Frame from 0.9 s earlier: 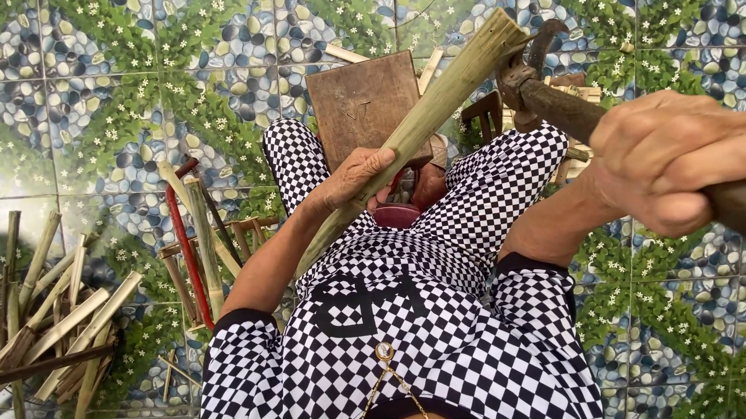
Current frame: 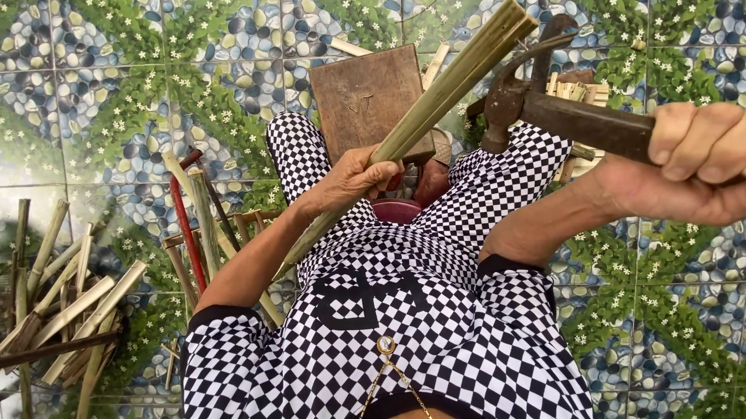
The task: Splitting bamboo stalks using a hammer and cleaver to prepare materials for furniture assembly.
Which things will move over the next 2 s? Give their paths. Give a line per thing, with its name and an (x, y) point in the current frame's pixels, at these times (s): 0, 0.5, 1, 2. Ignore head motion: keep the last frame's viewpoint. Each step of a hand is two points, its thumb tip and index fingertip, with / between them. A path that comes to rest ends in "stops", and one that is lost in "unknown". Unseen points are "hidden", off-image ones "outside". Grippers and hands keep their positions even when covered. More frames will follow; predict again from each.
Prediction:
long green bamboo piece: (406, 135) (388, 136) (412, 130) (325, 103)
claw hammer with dark handle: (594, 127) (578, 86) (523, 144) (538, 119)
left hand: (394, 167)/(396, 177) (383, 168)/(384, 173) (425, 136)/(423, 144) (353, 83)/(351, 82)
right hand: outside/(718, 184) (735, 141)/(701, 152) (545, 152)/(537, 177) (632, 116)/(614, 130)

